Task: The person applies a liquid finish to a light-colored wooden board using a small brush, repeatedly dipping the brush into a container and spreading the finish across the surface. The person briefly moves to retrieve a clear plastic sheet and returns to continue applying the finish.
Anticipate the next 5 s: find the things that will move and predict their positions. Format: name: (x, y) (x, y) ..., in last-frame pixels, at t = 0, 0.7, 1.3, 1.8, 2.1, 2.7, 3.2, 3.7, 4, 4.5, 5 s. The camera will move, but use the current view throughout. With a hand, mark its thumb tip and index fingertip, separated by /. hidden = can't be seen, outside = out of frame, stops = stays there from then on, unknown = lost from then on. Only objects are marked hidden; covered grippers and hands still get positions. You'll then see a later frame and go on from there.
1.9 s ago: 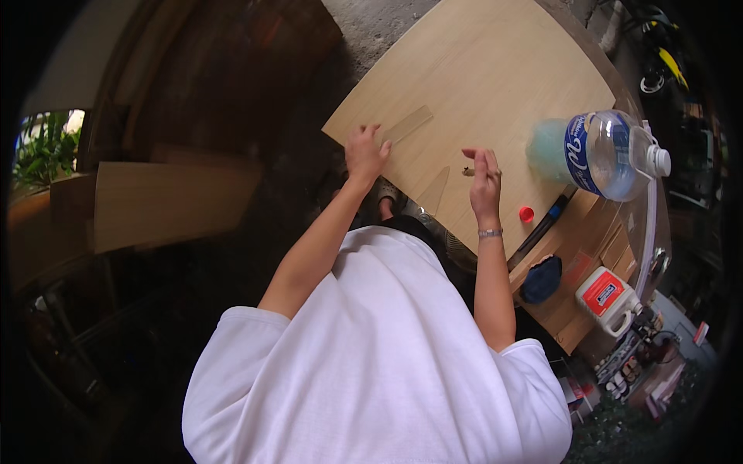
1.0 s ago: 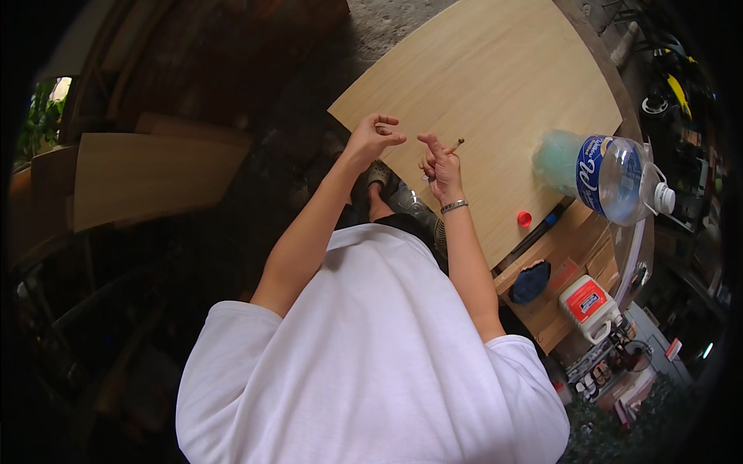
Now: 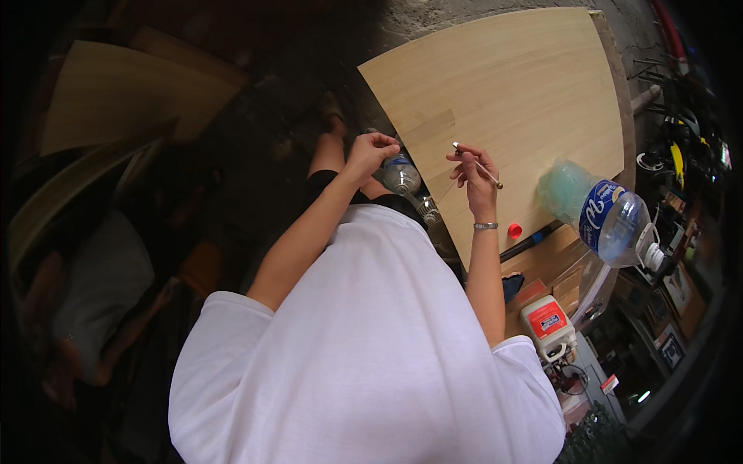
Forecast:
pen-shaped glass cutter: (478, 166) (456, 146) (420, 129) (433, 125) (440, 123) (430, 129) (426, 129) (428, 130) (429, 151) (430, 129) (433, 135)
narrow clear glass strip: (426, 130) (426, 126) (428, 122) (425, 127) (411, 128) (417, 128) (413, 131) (414, 130) (419, 129) (405, 136) (411, 134)
left hand: (401, 147)/(398, 143) (402, 146)/(398, 141) (403, 143)/(397, 141) (400, 144)/(396, 142) (387, 153)/(385, 149) (401, 146)/(395, 140) (404, 141)/(400, 136) (403, 142)/(400, 138) (404, 141)/(400, 138) (386, 153)/(385, 150) (399, 145)/(393, 142)
right hand: (471, 151)/(460, 150) (433, 136)/(435, 134) (407, 131)/(412, 126) (415, 144)/(420, 142) (418, 117)/(417, 118) (413, 129)/(420, 127) (412, 131)/(418, 127) (413, 132)/(418, 129) (419, 148)/(422, 146) (410, 122)/(409, 122) (416, 133)/(420, 129)

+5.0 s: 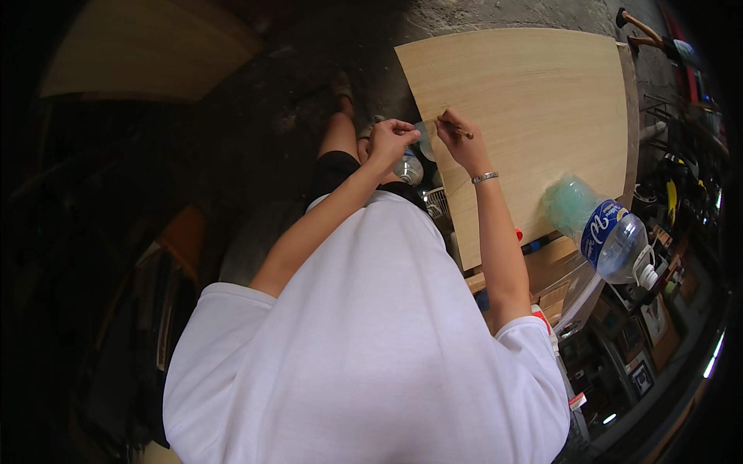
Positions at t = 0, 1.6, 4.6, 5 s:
pen-shaped glass cutter: (455, 129) (592, 232) hidden (528, 361)
narrow clear glass strip: (432, 125) (611, 228) hidden hidden
triangular clear glass piece: hidden (502, 219) (477, 179) (479, 191)
left hand: (418, 133)/(412, 130) (618, 222)/(616, 217) (455, 168)/(456, 152) (445, 151)/(442, 146)
right hand: (439, 124)/(444, 121) (585, 237)/(581, 220) outside (535, 346)/(542, 337)

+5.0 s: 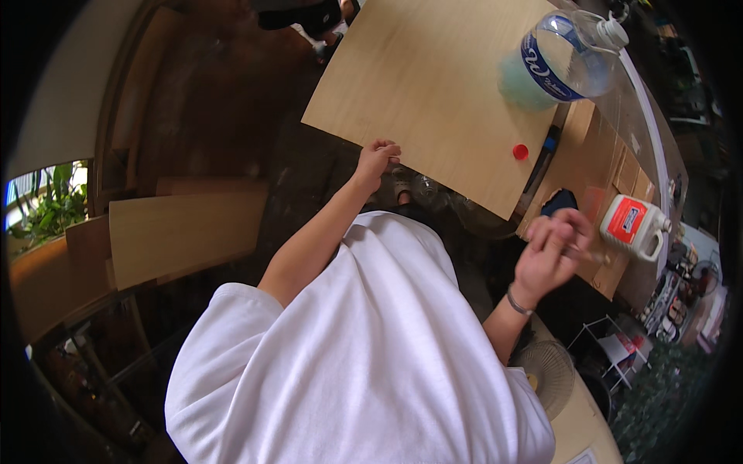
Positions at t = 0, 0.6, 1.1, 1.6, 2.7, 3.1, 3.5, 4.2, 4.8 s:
pen-shaped glass cutter: (577, 249) (532, 162) (463, 141) (456, 141) (411, 151) (412, 152) (418, 136) (418, 140) (436, 151)
triangular clear glass piece: (409, 151) (400, 135) (401, 133) (401, 139) (391, 146) (395, 143) (394, 158) stops
left hand: (398, 148)/(394, 146) (390, 178)/(383, 186) (382, 152)/(378, 159) (396, 166)/(394, 173) (406, 168)/(404, 173) (408, 165)/(406, 170) (406, 173)/(404, 177) (409, 168)/(406, 174) (409, 164)/(406, 167)
right hand: (568, 226)/(570, 209) (549, 150)/(501, 148) (453, 127)/(437, 136) (436, 144)/(436, 142) (403, 159)/(404, 152) (404, 158)/(404, 152) (403, 141)/(405, 143) (405, 148)/(407, 145) (420, 158)/(423, 155)

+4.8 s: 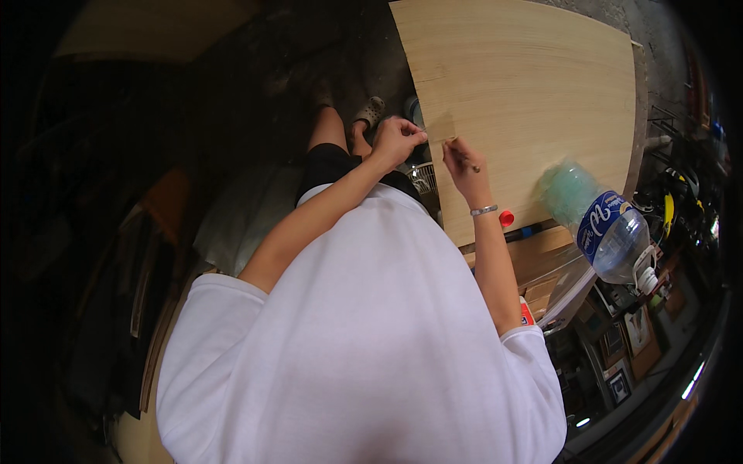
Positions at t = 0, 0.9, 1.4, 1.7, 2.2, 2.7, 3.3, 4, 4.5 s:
pen-shaped glass cutter: (463, 157) (498, 179) (594, 202) (606, 228) (589, 213) (616, 314) hidden hidden hidden
triangular clear glass piece: (440, 129) (488, 147) (629, 219) (634, 218) (642, 227) hidden hidden hidden hidden
large plastic water bottle with blue label: (601, 226) (601, 226) (601, 226) (601, 226) (601, 226) (601, 226) (601, 221) (616, 236) (609, 236)
left hand: (425, 135)/(418, 132) (473, 141)/(465, 138) (630, 216)/(619, 193) (634, 211)/(625, 192) (638, 231)/(630, 207) (570, 109)/(557, 103) (341, 68)/(339, 73) (260, 126)/(265, 119) (267, 125)/(269, 123)
right hand: (445, 146)/(450, 147) (486, 173)/(478, 169) (591, 205)/(580, 188) (610, 231)/(603, 213) (587, 217)/(575, 201) (632, 297)/(625, 294) (639, 264)/(636, 265) (647, 258)/(647, 264) (646, 269)/(641, 271)

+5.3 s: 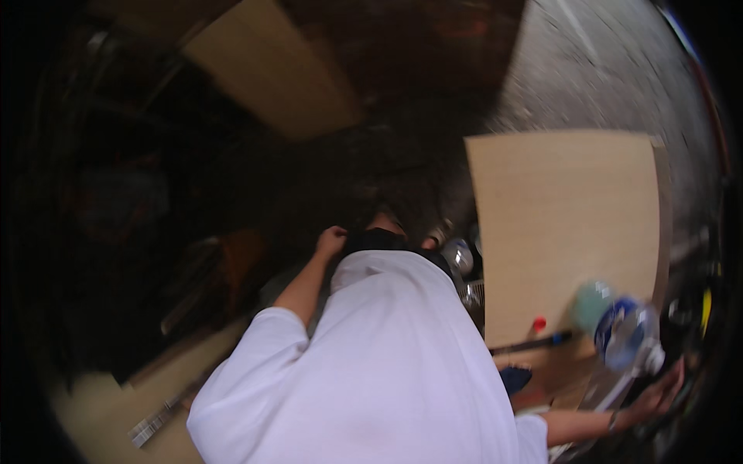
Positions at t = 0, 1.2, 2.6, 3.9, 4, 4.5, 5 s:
pen-shaped glass cutter: hidden (263, 239) (144, 161) (134, 259) (139, 263) (160, 264) (159, 265)
left hand: (342, 238)/(343, 232) (334, 263)/(338, 262) (186, 260)/(185, 269) (173, 283)/(173, 290) (169, 279)/(169, 283) (162, 285)/(162, 291) (168, 302)/(166, 316)
right hand: (676, 366)/(687, 357) (258, 253)/(259, 247) (144, 171)/(148, 169) (136, 264)/(138, 267) (141, 267)/(142, 270) (159, 268)/(161, 270) (158, 268)/(159, 271)

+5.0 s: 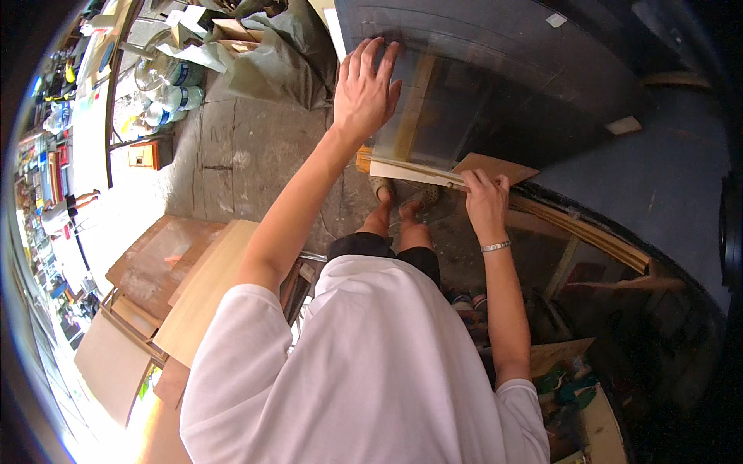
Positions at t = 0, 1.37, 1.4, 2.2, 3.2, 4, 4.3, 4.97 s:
pen-shaped glass cutter: (457, 187) (453, 185) (452, 186) (450, 187) (426, 214) (433, 215) (432, 207) (448, 142)
large clear glass sheet: (424, 99) (436, 101) (436, 102) (437, 100) (452, 130) (470, 167) (429, 186) (202, 244)
frosted sheet with yellow tape stripe: (416, 169) (414, 170) (414, 170) (415, 168) (422, 189) (429, 190) (424, 187) (423, 155)
left hand: (399, 80)/(397, 43) (415, 48)/(413, 8) (415, 49)/(413, 9) (413, 68)/(411, 43) (460, 105)/(462, 98) (413, 151)/(415, 140) (276, 184)/(280, 167) (83, 266)/(84, 261)
right hand: (473, 183)/(468, 175) (463, 185)/(465, 180) (463, 186)/(465, 180) (462, 187)/(464, 180) (439, 212)/(437, 204) (446, 210)/(444, 209) (445, 199)/(443, 199) (454, 137)/(453, 140)

